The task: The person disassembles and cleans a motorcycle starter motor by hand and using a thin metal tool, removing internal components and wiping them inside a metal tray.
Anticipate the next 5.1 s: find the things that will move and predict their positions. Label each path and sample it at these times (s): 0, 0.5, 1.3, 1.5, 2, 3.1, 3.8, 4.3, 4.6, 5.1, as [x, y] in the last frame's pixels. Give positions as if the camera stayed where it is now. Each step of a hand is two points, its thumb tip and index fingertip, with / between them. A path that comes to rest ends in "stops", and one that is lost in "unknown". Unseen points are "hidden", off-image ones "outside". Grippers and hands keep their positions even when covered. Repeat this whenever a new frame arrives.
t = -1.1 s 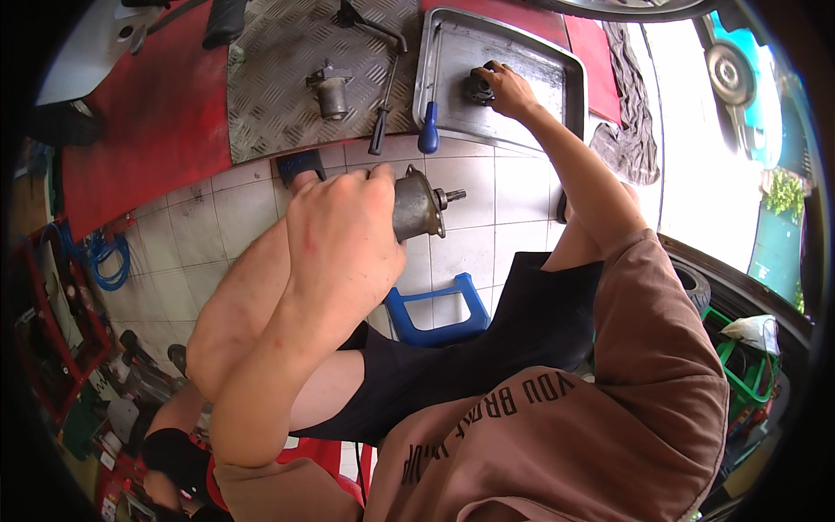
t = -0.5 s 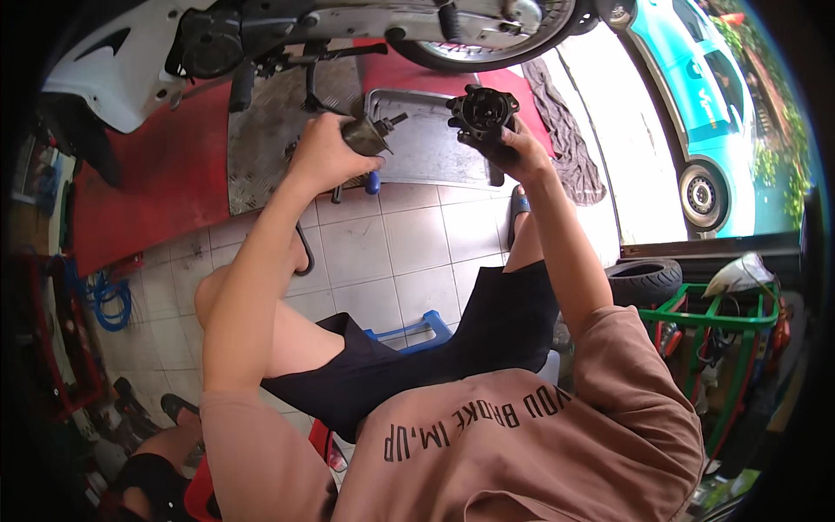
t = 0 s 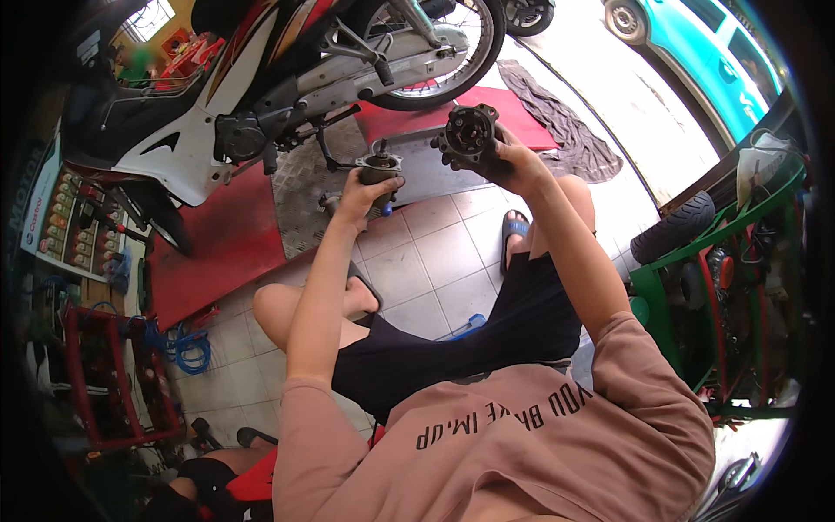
gray cylindrical starter motor body with shaft: [378, 172] [383, 164] [397, 174] [398, 171] [409, 171] [412, 180] stops
black starter motor end housing: [468, 136] [440, 126] [432, 143] [434, 143] [435, 146] [442, 149] [441, 147] [441, 146] [442, 147] [442, 153]
left hand: [400, 182]/[393, 173] [407, 174]/[398, 164] [414, 191]/[408, 169] [414, 185]/[409, 171] [426, 183]/[421, 178] [426, 177]/[426, 183] [417, 178]/[416, 181] stops
right hand: [499, 144]/[456, 116] [463, 117]/[427, 122] [453, 131]/[425, 137] [452, 132]/[425, 137] [446, 128]/[429, 144] [445, 127]/[433, 142] [442, 138]/[434, 140] [440, 136]/[435, 138] [440, 143]/[432, 137] [441, 146]/[434, 142]

